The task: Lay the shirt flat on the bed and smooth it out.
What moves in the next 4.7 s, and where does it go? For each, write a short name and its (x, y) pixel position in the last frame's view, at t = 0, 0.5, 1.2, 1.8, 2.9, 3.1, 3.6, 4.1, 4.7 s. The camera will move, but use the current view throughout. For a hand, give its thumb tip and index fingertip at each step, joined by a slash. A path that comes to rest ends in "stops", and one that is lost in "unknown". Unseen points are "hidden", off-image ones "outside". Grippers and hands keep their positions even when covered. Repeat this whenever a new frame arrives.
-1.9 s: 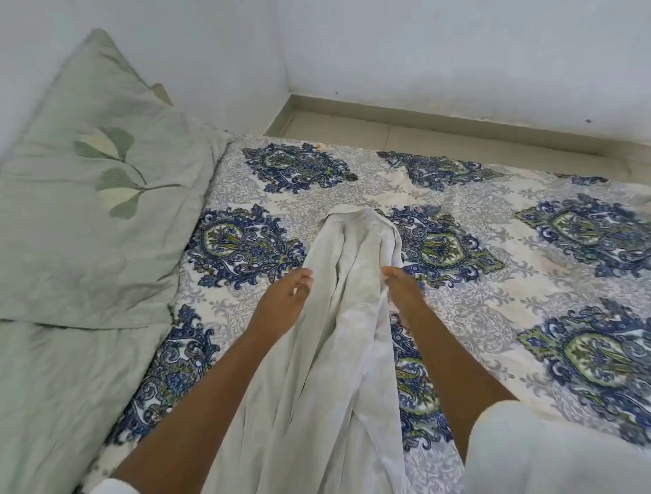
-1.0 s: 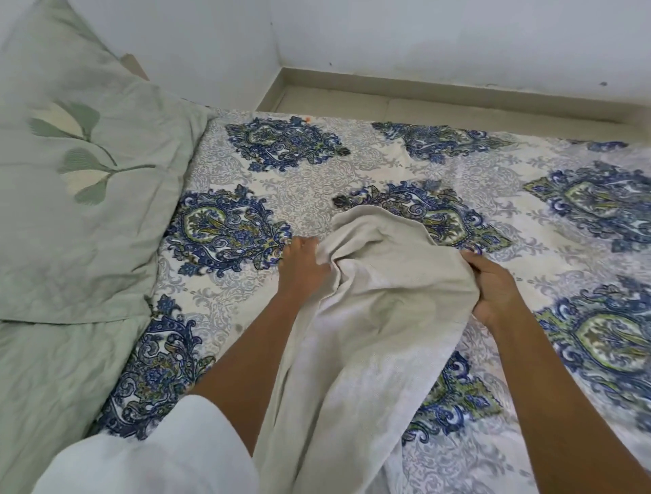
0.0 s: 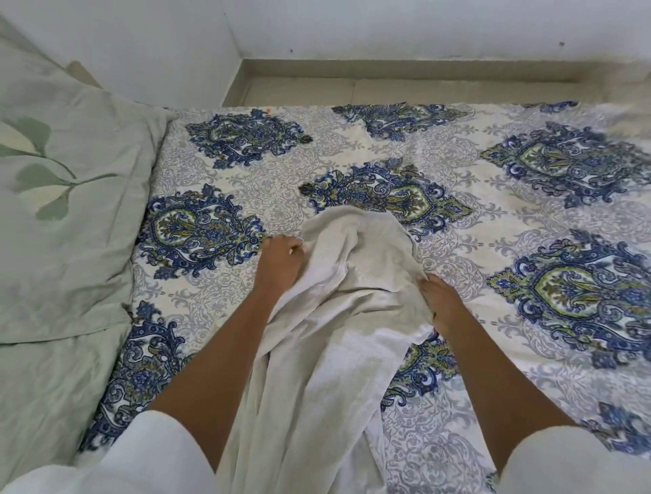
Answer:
white long-sleeved shirt: (325, 356) (332, 363) (307, 363) hidden hidden hidden hidden outside (609, 425)
left hand: (296, 246)/(301, 256) (349, 260)/(332, 252) (286, 245)/(270, 248) unknown
right hand: (415, 277)/(410, 276) (415, 281)/(411, 282) (429, 285)/(423, 278) unknown

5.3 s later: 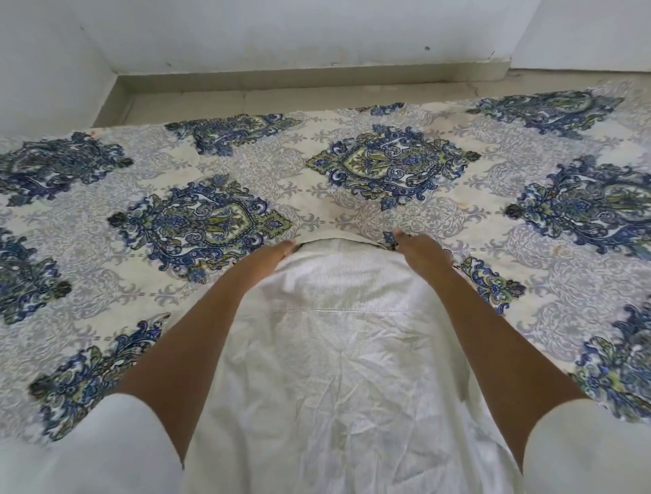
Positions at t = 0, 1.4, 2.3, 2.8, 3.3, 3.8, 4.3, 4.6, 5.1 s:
white long-sleeved shirt: (346, 387) (345, 385) (377, 418) (390, 452) (378, 459) (375, 412) (350, 444) (336, 453) outside
left hand: (298, 242)/(290, 252) (281, 257)/(281, 252) (412, 267)/(419, 254) (424, 276)/(430, 253) (423, 340)/(416, 300) (385, 311)/(374, 272) (406, 377)/(393, 335) (423, 464)/(410, 411) outside
right hand: (395, 230)/(397, 257) (417, 261)/(412, 264) (505, 384)/(515, 381) (603, 363)/(607, 349) (548, 391)/(556, 384) (441, 294)/(458, 272) (419, 381)/(426, 350) (462, 483)/(471, 444) outside

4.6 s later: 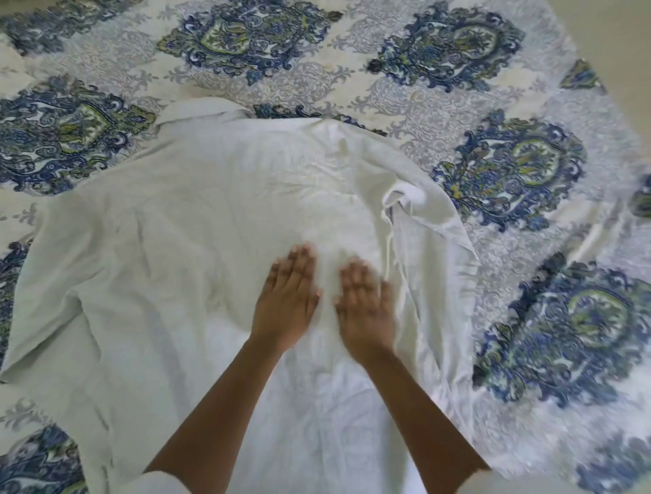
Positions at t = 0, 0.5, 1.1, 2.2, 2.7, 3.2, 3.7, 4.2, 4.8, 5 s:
white long-sleeved shirt: (239, 300) (246, 328) (271, 329) (272, 347) (266, 323) (268, 330) (262, 347) (282, 358) (247, 354) (247, 344)
left hand: (313, 288)/(301, 257) (389, 367)/(380, 325) (396, 341)/(394, 334) (378, 367)/(377, 334) (351, 371)/(336, 326) (306, 425)/(279, 386) (312, 478)/(294, 432) outside outside outside
right hand: (343, 292)/(352, 266) (455, 379)/(462, 380) (449, 392)/(448, 393) (428, 422)/(421, 381) (372, 340)/(375, 303) (414, 397)/(431, 367) (369, 465)/(371, 426) (225, 493)/(208, 466) (151, 412)/(150, 381) (148, 410)/(147, 376)

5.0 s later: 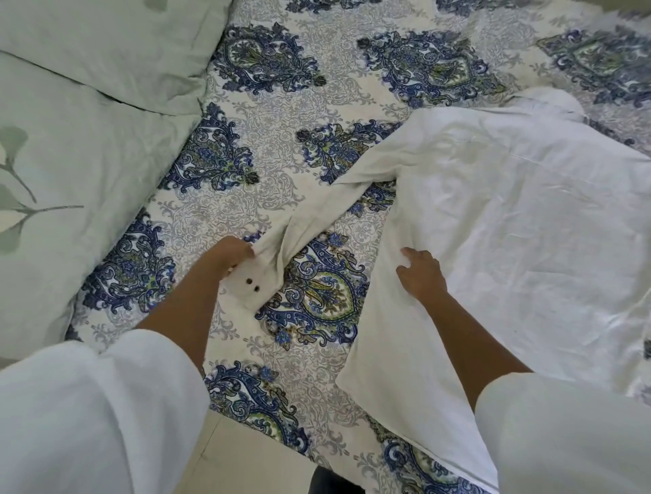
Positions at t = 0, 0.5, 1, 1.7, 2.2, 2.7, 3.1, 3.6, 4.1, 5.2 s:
white long-sleeved shirt: (509, 270) (503, 270) (493, 257) (496, 249) (494, 240) (494, 235) (493, 253) (500, 232) (490, 232) (495, 226)
left hand: (252, 257)/(250, 257) (361, 189)/(368, 199) (363, 161)/(354, 163) (394, 114)/(393, 120) (403, 140)/(406, 140) (400, 110)/(397, 113) (368, 118)/(368, 118) (448, 101)/(436, 113) (458, 110)/(455, 111) (483, 139)/(483, 121)
right hand: (403, 263)/(404, 245) (430, 225)/(424, 215) (458, 180)/(461, 164) (457, 177)/(465, 157) (455, 172)/(464, 152) (453, 172)/(463, 152) (454, 172)/(463, 153) (513, 140)/(512, 138) (535, 133)/(537, 118) (539, 144)/(553, 130)

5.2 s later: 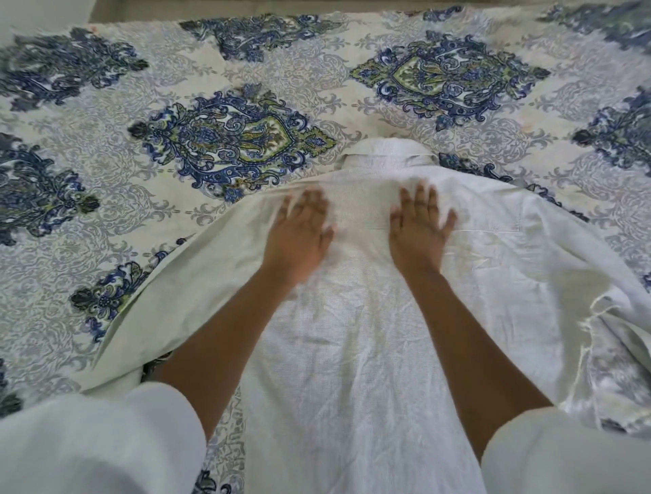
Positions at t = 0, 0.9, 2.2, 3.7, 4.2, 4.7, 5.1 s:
white long-sleeved shirt: (387, 331) (403, 352) (424, 416) (407, 402) (416, 457) (424, 473) (434, 483)
left hand: (329, 224)/(323, 194) (317, 297)/(299, 261) (243, 438)/(247, 441) (248, 469)/(254, 466) outside outside outside
right hand: (395, 208)/(405, 183) (370, 302)/(376, 273) (315, 443)/(312, 418) (329, 451)/(319, 428) outside outside outside

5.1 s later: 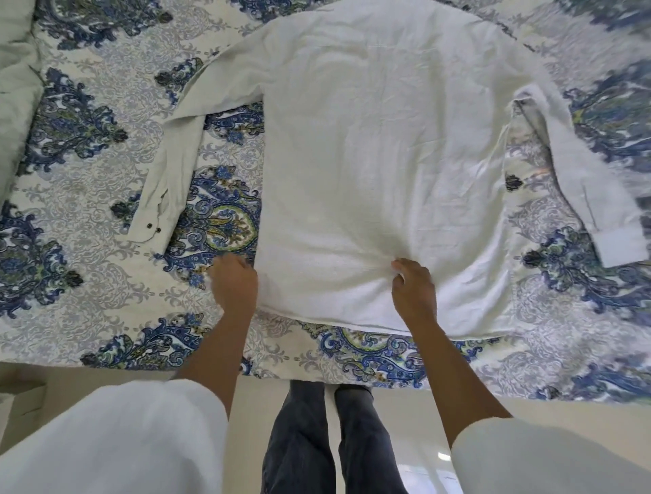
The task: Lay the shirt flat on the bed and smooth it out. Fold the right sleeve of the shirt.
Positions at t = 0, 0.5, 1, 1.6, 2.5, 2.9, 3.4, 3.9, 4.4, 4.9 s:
white long-sleeved shirt: (387, 163) (385, 167) (392, 150) (420, 125) (486, 91) (509, 86) (484, 88) (482, 88) (461, 99) (454, 102)
left hand: (237, 264)/(239, 264) (366, 266)/(352, 235) (432, 222)/(430, 214) (537, 74)/(531, 85) (583, 94)/(568, 99) (626, 72)/(624, 75) (594, 87)/(601, 87) (630, 72)/(628, 72) (550, 54)/(531, 52) (497, 39)/(488, 32)
right hand: (401, 276)/(393, 261) (488, 284)/(505, 266) (541, 263)/(530, 248) (641, 176)/(621, 179) outside outside outside outside outside outside

